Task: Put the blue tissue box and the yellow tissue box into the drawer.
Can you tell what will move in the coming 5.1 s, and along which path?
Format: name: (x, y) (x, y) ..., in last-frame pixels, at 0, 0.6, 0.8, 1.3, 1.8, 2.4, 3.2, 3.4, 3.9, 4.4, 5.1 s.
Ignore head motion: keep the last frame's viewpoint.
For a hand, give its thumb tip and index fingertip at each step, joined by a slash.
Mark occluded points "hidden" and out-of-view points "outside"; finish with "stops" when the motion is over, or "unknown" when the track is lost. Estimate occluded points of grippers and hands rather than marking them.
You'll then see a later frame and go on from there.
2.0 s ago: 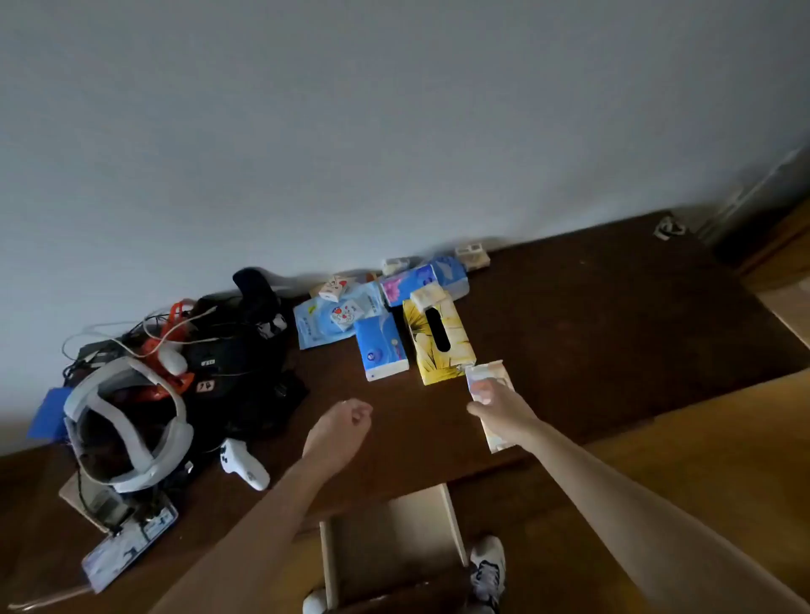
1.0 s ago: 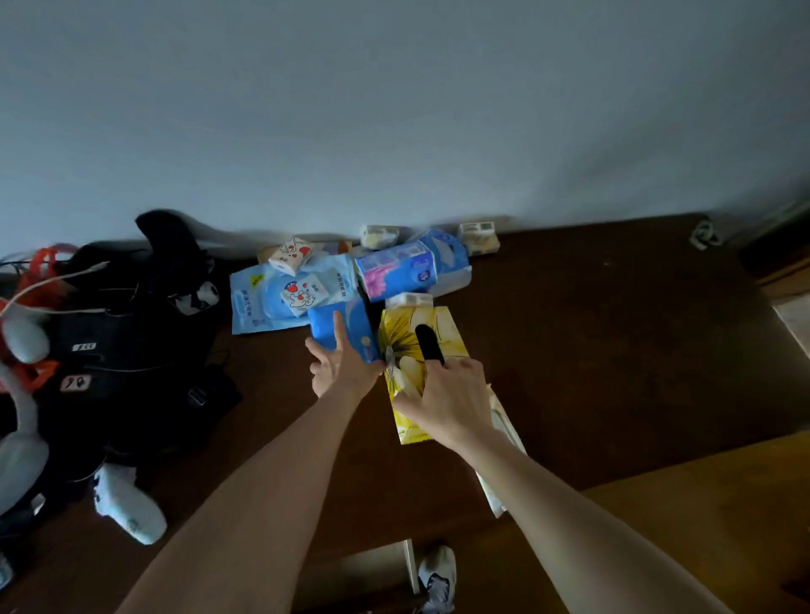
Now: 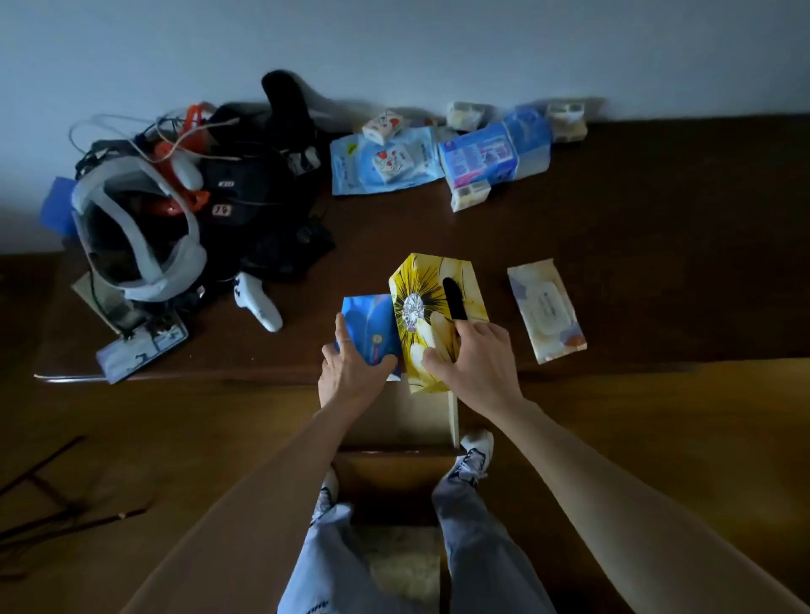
blue tissue pack: (372, 334) (282, 474) (318, 465) (340, 427) (356, 436) (357, 461) (361, 448) (360, 450) (360, 453) (353, 478) (353, 478)
yellow floral tissue box: (438, 317) (367, 438) (383, 457) (389, 425) (387, 421) (404, 444) (396, 422) (396, 422) (411, 422) (415, 442) (410, 474)
left hand: (395, 359)/(340, 315) (316, 490)/(282, 452) (341, 482)/(310, 450) (357, 431)/(337, 408) (375, 420)/(360, 401) (361, 429)/(356, 416) (366, 432)/(354, 405) (367, 428)/(358, 402) (366, 427)/(359, 400) (391, 429)/(395, 430) (372, 407)/(377, 396)
right hand: (423, 348)/(447, 336) (366, 486)/(390, 475) (383, 494)/(402, 464) (381, 426)/(400, 423) (371, 414)/(391, 402) (387, 422)/(405, 404) (380, 425)/(397, 396) (380, 424)/(396, 396) (409, 433)/(416, 418) (427, 444)/(426, 439) (403, 414)/(397, 413)

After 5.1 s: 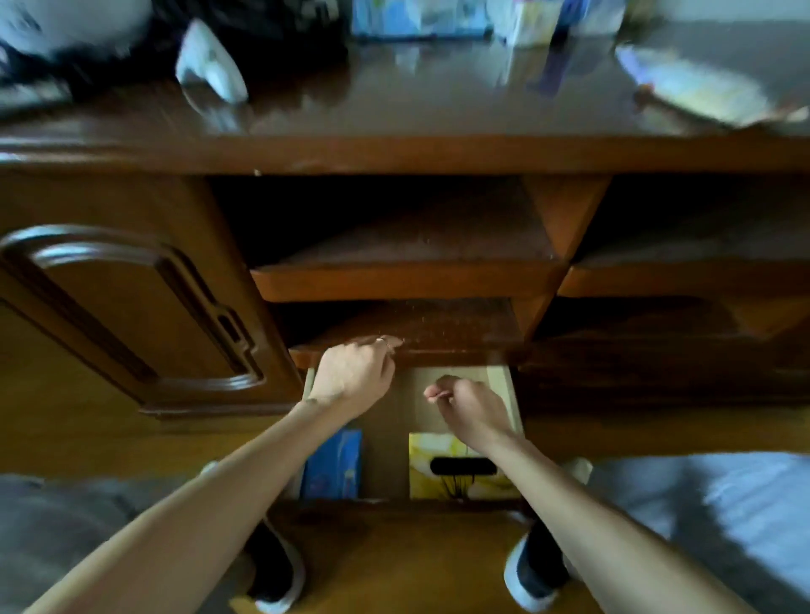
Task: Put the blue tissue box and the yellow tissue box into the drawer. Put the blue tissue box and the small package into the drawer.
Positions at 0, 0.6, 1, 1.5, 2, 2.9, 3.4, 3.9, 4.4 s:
blue tissue pack with pink flower: (538, 13) (538, 13) (538, 13) (528, 7) (527, 4) (480, 54) (480, 57) (475, 109) (367, 396)
small cream tissue packet: (532, 23) (532, 23) (532, 23) (532, 23) (532, 23) (542, 74) (529, 82) (563, 112) (427, 388)
left hand: (384, 351)/(393, 342) (446, 40)/(453, 32) (465, 64)/(458, 49) (450, 52)/(442, 40) (454, 60)/(445, 34) outside (522, 67)/outside (474, 49)/(452, 79) (378, 366)/(358, 359)
right hand: (436, 391)/(426, 394) (530, 113)/(520, 119) outside (504, 18)/outside outside (480, 63)/outside (499, 92)/(506, 83) (566, 86)/(545, 36) (399, 374)/(406, 361)

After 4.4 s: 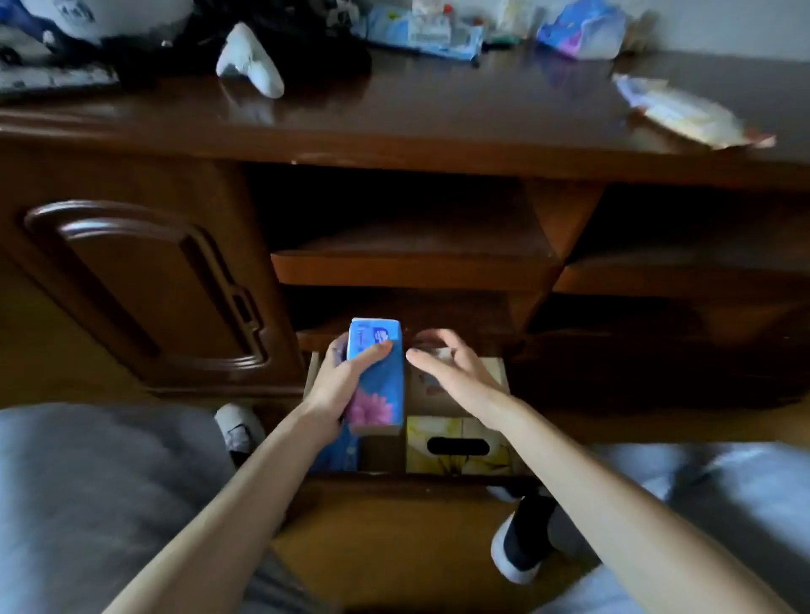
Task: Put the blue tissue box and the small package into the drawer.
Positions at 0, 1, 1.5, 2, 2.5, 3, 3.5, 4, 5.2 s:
blue tissue pack: (335, 452) (335, 452) (335, 452) (326, 384) (323, 387) (333, 386) (335, 403) (335, 405) (329, 432)
blue tissue pack with pink flower: (376, 376) (382, 431) (402, 387) (375, 391) (378, 396) (384, 389) (388, 388) (389, 388) (380, 442)
small cream tissue packet: (434, 368) (423, 422) (429, 404) (401, 398) (394, 401) (402, 392) (411, 393) (412, 390) (409, 431)
left hand: (392, 345)/(370, 340) (370, 382)/(361, 390) (337, 403)/(332, 393) (349, 446)/(349, 440) (347, 447)/(343, 434) (350, 445)/(340, 425) (363, 454)/(349, 400) (350, 452)/(346, 407) (370, 423)/(364, 401)
right hand: (410, 354)/(415, 344) (391, 398)/(392, 383) (407, 372)/(417, 353) (373, 378)/(374, 359) (379, 376)/(382, 364) (391, 364)/(401, 362) (399, 369)/(404, 363) (398, 367)/(407, 363) (385, 424)/(390, 419)

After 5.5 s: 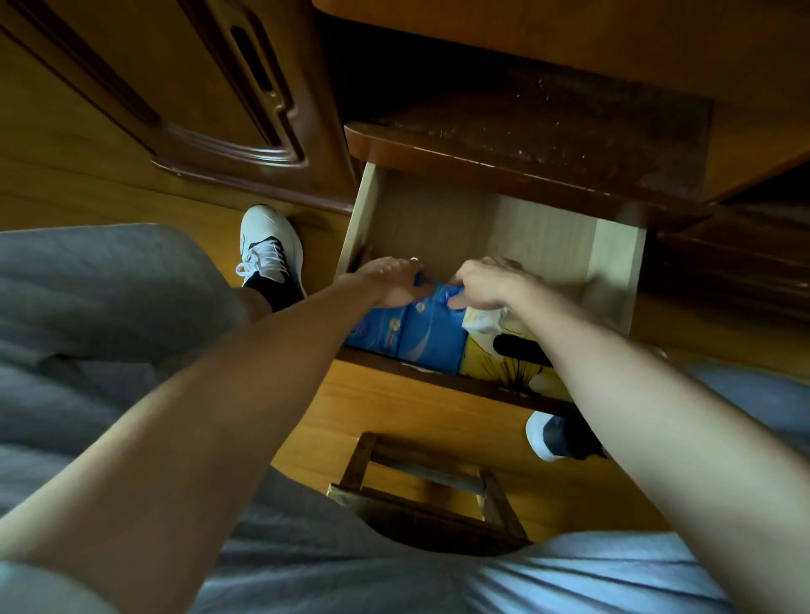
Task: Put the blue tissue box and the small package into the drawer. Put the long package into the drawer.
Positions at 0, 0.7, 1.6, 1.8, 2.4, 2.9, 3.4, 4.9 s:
small cream tissue packet: (483, 322) (484, 329) (500, 335) (506, 324) (474, 253) (387, 250) stops
left hand: (435, 283)/(424, 274) (444, 356)/(448, 276) (441, 344)/(423, 279) (438, 332)/(423, 279) (367, 280)/(357, 239) (350, 262)/(332, 232) (348, 255)/(338, 230) unknown
right hand: (448, 299)/(454, 288) (445, 295)/(458, 275) (485, 295)/(491, 291) (499, 283)/(499, 288) (487, 256)/(492, 227) (403, 247)/(407, 234) (421, 243)/(420, 229) unknown

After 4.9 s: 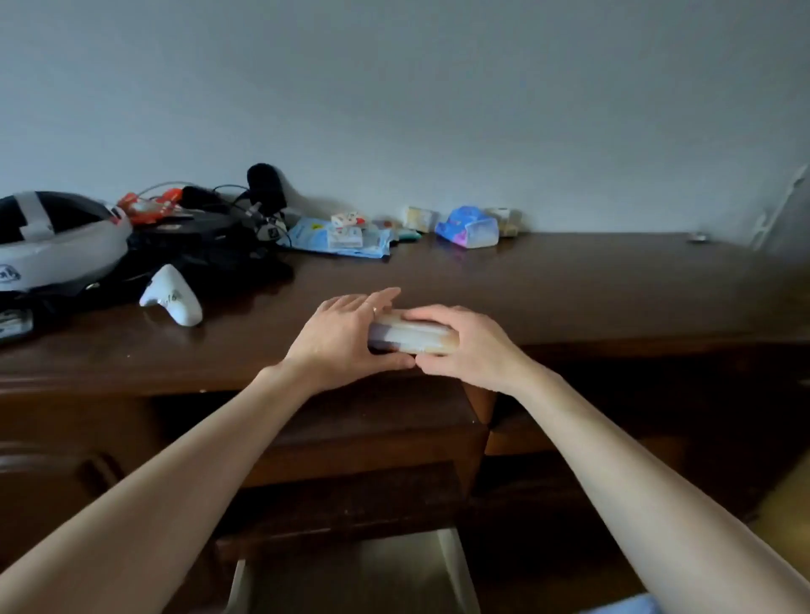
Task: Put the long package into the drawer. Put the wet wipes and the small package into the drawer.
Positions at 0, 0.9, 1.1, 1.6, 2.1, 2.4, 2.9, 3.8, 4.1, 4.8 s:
long flat white wipes package: (413, 334) (392, 518) (404, 535) (407, 556) (406, 561) (411, 553) stops
light blue wet wipes pack: (337, 241) (337, 241) (337, 241) (337, 241) (337, 241) (337, 241) (337, 241) (337, 241) (352, 206) (410, 262)
small red and white cartoon tissue packet: (347, 220) (347, 220) (347, 220) (347, 220) (347, 220) (347, 220) (347, 220) (347, 220) (376, 147) (362, 167)
left hand: (412, 354)/(399, 283) (338, 510)/(357, 487) (322, 555)/(318, 504) outside/(297, 609) outside/(299, 605) outside/(298, 612) (338, 435)/(350, 426) (375, 187)/(359, 163) (382, 203)/(369, 188) (368, 227)/(351, 236)
right hand: (419, 361)/(405, 316) (410, 521)/(404, 520) (426, 525)/(436, 503) (434, 547)/(428, 517) (414, 574)/(409, 546) (411, 559)/(410, 522) (406, 424)/(396, 428) (390, 198)/(408, 200) (389, 211)/(400, 198) (439, 258)/(478, 233)

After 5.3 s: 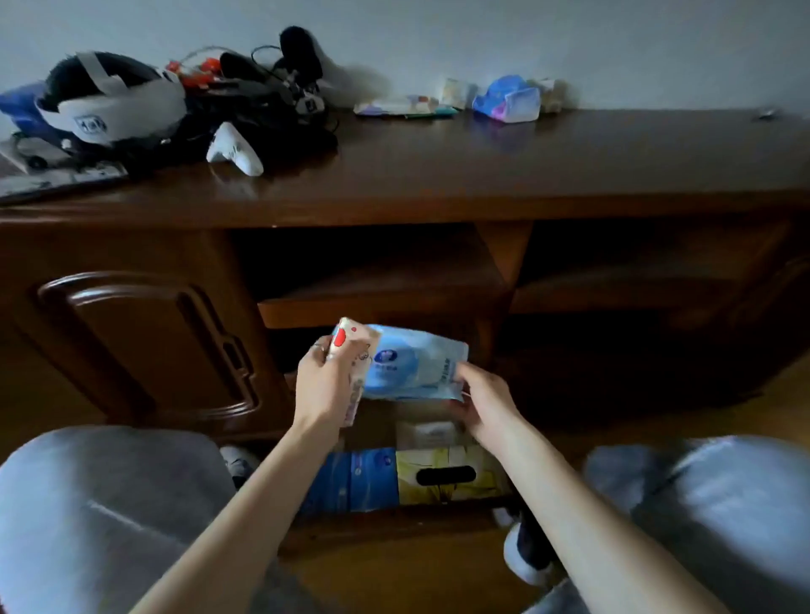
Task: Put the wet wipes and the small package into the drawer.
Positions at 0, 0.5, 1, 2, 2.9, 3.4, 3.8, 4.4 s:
light blue wet wipes pack: (411, 363) (416, 432) (423, 456) (429, 474) (429, 474) (429, 474) (429, 474) (417, 465)
small red and white cartoon tissue packet: (353, 341) (368, 436) (382, 449) (367, 426) (325, 442) stops
small blue and white cartoon tissue packet: (352, 395) (360, 468) (369, 478) (335, 474) (313, 444) (361, 441) stops
left hand: (360, 340)/(361, 341) (368, 431)/(378, 438) (383, 449)/(389, 459) (330, 442)/(350, 463) (301, 446)/(299, 445) (314, 450)/(316, 444) (338, 448)/(338, 445) (398, 454)/(384, 452)
right hand: (449, 371)/(442, 369) (463, 447)/(455, 440) (446, 438)/(442, 434) (376, 418)/(375, 412) (324, 438)/(324, 441) (372, 437)/(368, 432) (375, 422)/(381, 414) (418, 434)/(413, 430)

